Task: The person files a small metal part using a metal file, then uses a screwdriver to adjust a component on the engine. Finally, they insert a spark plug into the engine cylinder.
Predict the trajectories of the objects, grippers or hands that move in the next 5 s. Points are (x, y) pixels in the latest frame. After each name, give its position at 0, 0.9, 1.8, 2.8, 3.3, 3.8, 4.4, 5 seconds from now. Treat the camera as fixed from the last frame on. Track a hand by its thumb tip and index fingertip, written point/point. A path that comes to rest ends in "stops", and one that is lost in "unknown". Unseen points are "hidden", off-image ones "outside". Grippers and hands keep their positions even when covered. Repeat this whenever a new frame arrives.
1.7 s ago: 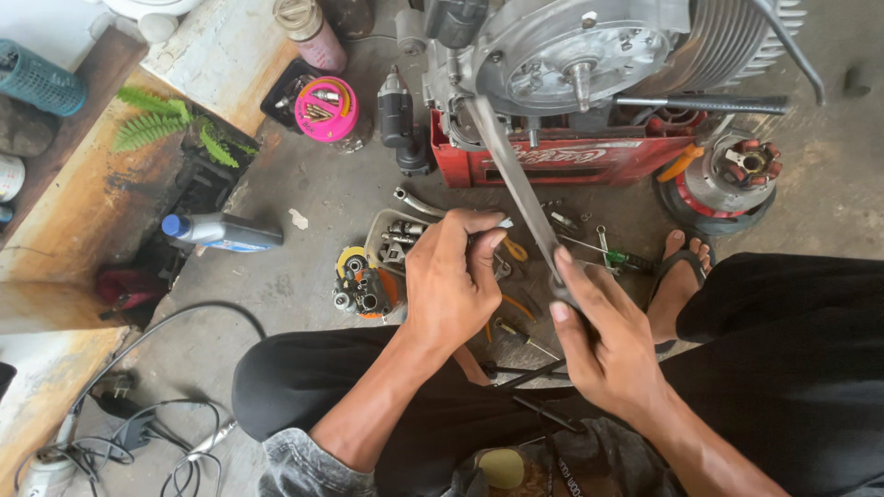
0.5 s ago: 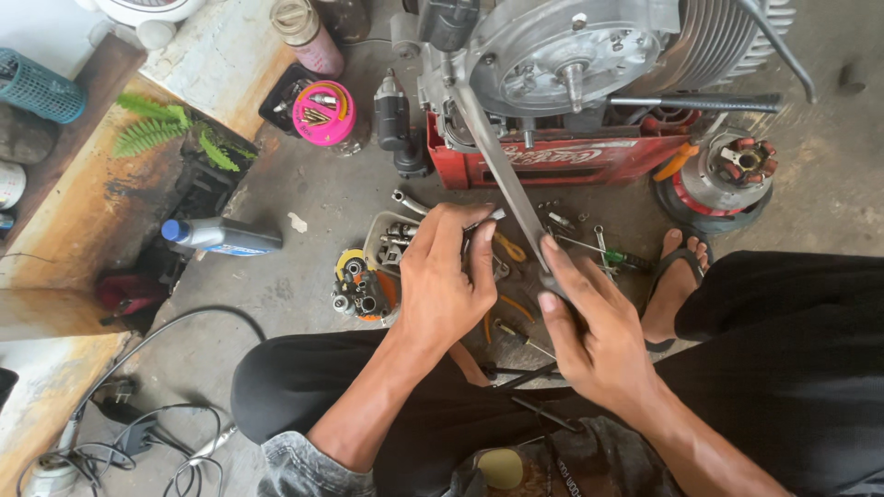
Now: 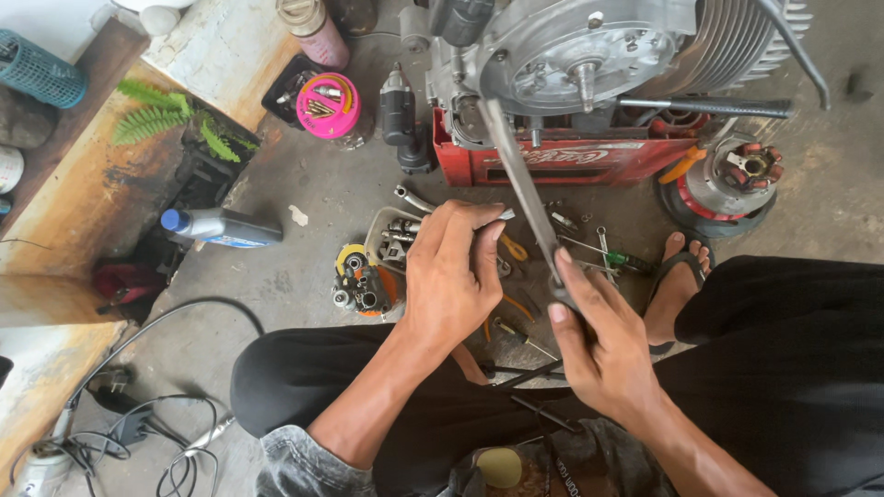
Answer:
flat metal file: (530, 206) (520, 215) (517, 191) (523, 200) (526, 221) (513, 196) (532, 195) (510, 192)
small metal part: (504, 215) (510, 227) (517, 231) (502, 221) stops
left hand: (496, 221)/(503, 213) (501, 232)/(504, 231) (508, 233)/(514, 228) (487, 226)/(493, 223) stops
right hand: (561, 306)/(556, 247) (552, 315)/(554, 255) (549, 292)/(541, 231) (554, 310)/(557, 250) (563, 318)/(552, 263) (544, 299)/(544, 240) (560, 304)/(562, 243) (539, 295)/(539, 235)

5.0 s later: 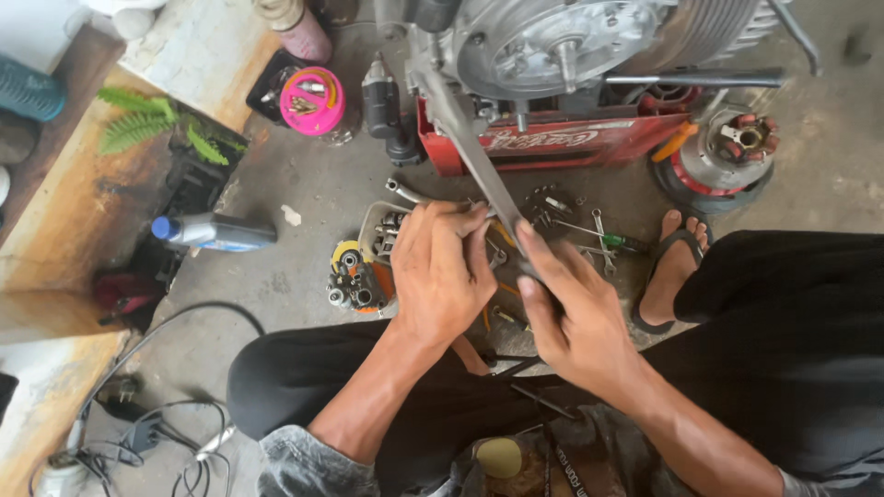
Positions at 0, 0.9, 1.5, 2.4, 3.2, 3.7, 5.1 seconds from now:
flat metal file: (490, 181) (470, 181) (485, 219) (485, 197) (480, 186) (475, 162) (497, 223)
small metal part: (489, 213) (488, 234) (488, 235) (489, 236) (494, 236) (493, 230) (481, 226)
left hand: (478, 218)/(478, 219) (480, 232)/(475, 227) (473, 225)/(464, 227) (483, 232)/(476, 232) (486, 238)/(482, 235) (483, 229)/(480, 229) (474, 223)/(468, 225)
right hand: (526, 285)/(522, 224) (531, 297)/(525, 239) (533, 321)/(528, 263) (533, 300)/(528, 247) (533, 296)/(528, 238) (535, 280)/(529, 220) (546, 323)/(538, 268)

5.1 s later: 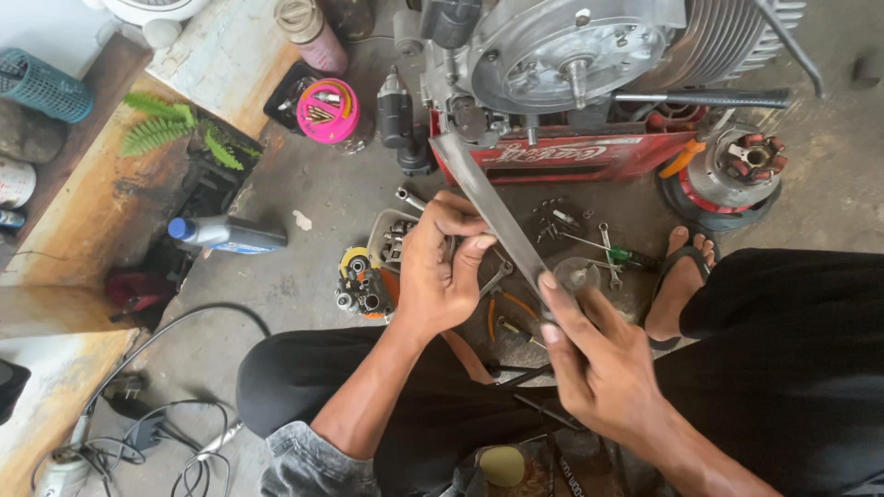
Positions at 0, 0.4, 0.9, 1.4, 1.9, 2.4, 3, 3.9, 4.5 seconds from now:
flat metal file: (507, 232) (504, 234) (492, 222) (485, 188) (510, 201) (525, 235) (502, 198) (497, 203) (510, 236)
small metal part: (492, 235) (494, 237) (498, 240) (501, 243) (500, 238) (492, 228) (514, 252) (498, 243) (498, 246)
left hand: (485, 232)/(479, 233) (485, 230)/(474, 236) (478, 233)/(469, 235) (494, 244)/(488, 244) (491, 238)/(488, 238) (484, 231)/(480, 227) (505, 251)/(502, 253) (487, 244)/(489, 241) (493, 243)/(490, 245)
right hand: (552, 330)/(546, 276) (548, 331)/(543, 279) (540, 315)/(530, 264) (542, 296)/(534, 240) (559, 313)/(556, 253) (564, 336)/(563, 282) (547, 301)/(540, 246) (546, 300)/(540, 247) (554, 328)/(547, 276)

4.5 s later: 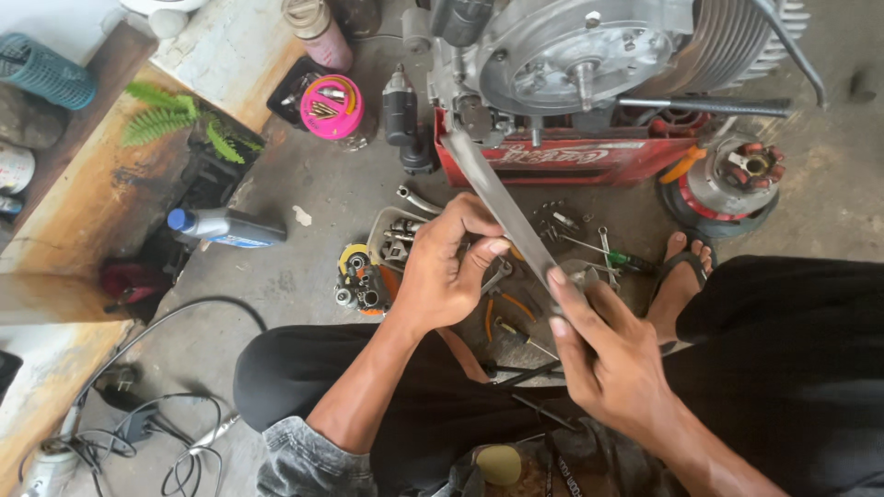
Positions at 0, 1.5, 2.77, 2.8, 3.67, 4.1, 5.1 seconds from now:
flat metal file: (518, 231) (530, 218) (534, 231) (526, 234) (523, 216) (521, 217) (524, 180)
left hand: (502, 236)/(499, 238) (498, 227)/(499, 222) (506, 233)/(508, 234) (507, 234)/(506, 237) (515, 234)/(515, 233) (505, 223)/(509, 221) (504, 227)/(510, 225)
right hand: (560, 324)/(554, 271) (572, 322)/(569, 267) (573, 318)/(568, 271) (568, 319)/(561, 274) (571, 304)/(554, 254) (562, 302)/(548, 252) (569, 291)/(564, 233)

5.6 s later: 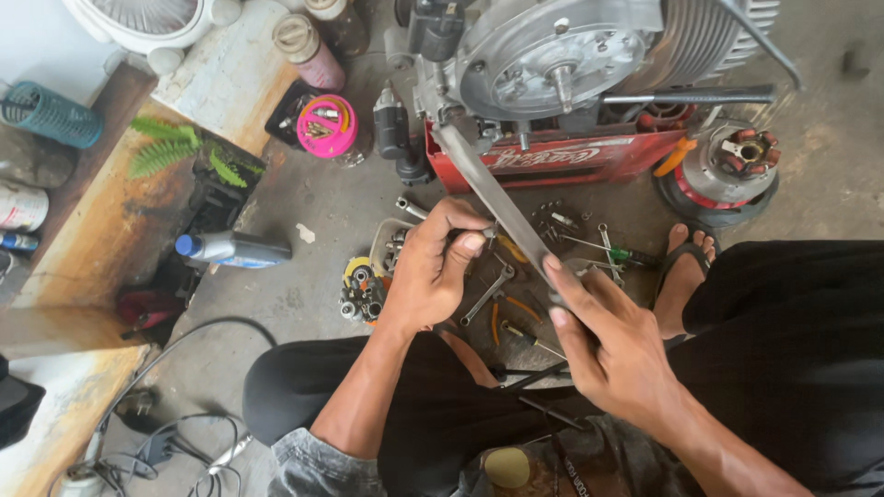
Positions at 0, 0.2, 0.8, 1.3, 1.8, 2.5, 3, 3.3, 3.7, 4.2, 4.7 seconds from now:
flat metal file: (512, 221) (496, 212) (513, 219) (507, 240) (463, 181) hidden hidden hidden hidden hidden hidden
small metal part: (488, 233) (503, 242) (491, 233) (451, 211) (406, 187) (346, 179) (413, 201) (457, 229) (470, 253) (471, 233) (435, 196)
left hand: (474, 233)/(484, 230) (493, 239)/(498, 239) (475, 233)/(485, 229) (475, 233)/(483, 240) (391, 196)/(406, 187) (340, 196)/(346, 182) (397, 208)/(414, 196) (445, 223)/(460, 216) (461, 247)/(470, 247) (456, 236)/(468, 228) (429, 209)/(432, 199)
right hand: (559, 314)/(550, 259) (546, 297)/(531, 247) (565, 312)/(555, 259) (555, 321)/(543, 270) (505, 254)/(495, 208) (438, 275)/(436, 273) (446, 232)/(443, 227) (519, 195)/(486, 190) (478, 251)/(470, 244) (499, 203)/(476, 209) (503, 237)/(499, 237)

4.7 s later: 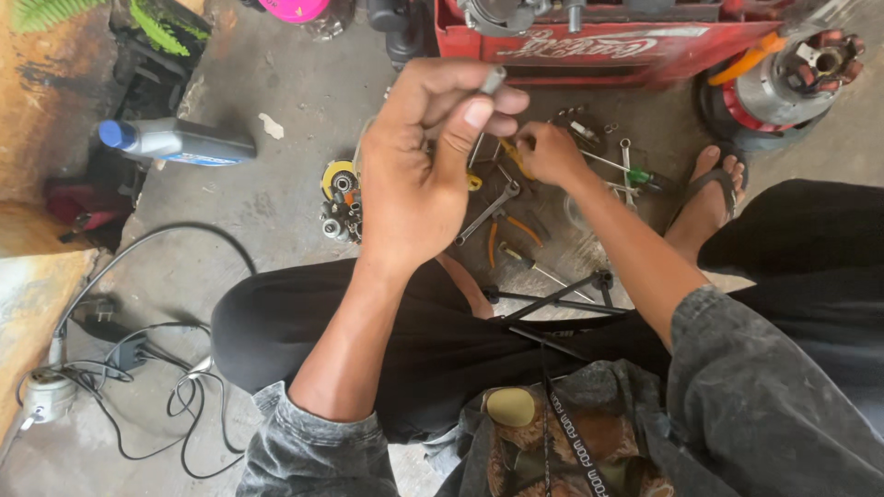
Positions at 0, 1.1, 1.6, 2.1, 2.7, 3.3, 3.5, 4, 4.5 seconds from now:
small metal part: (493, 80) (499, 115) (540, 133) (560, 161) (560, 167) stops
yellow-handled screwdriver: (515, 156) (564, 103) (792, 54) (878, 140) (882, 167) outside outside outside outside
left hand: (481, 102)/(485, 86) (481, 110)/(510, 109) (516, 127)/(542, 121) (529, 144)/(559, 156) (536, 148)/(558, 159) (532, 143)/(554, 165) (538, 146)/(564, 162) (536, 148)/(560, 161) (529, 152)/(561, 170)
right hand: (521, 143)/(515, 142) (561, 123)/(566, 95) outside (745, 181)/(779, 126) (731, 187)/(767, 149) (732, 203)/(772, 163) (784, 168)/(853, 127) (755, 188)/(783, 148) (746, 166)/(782, 122)

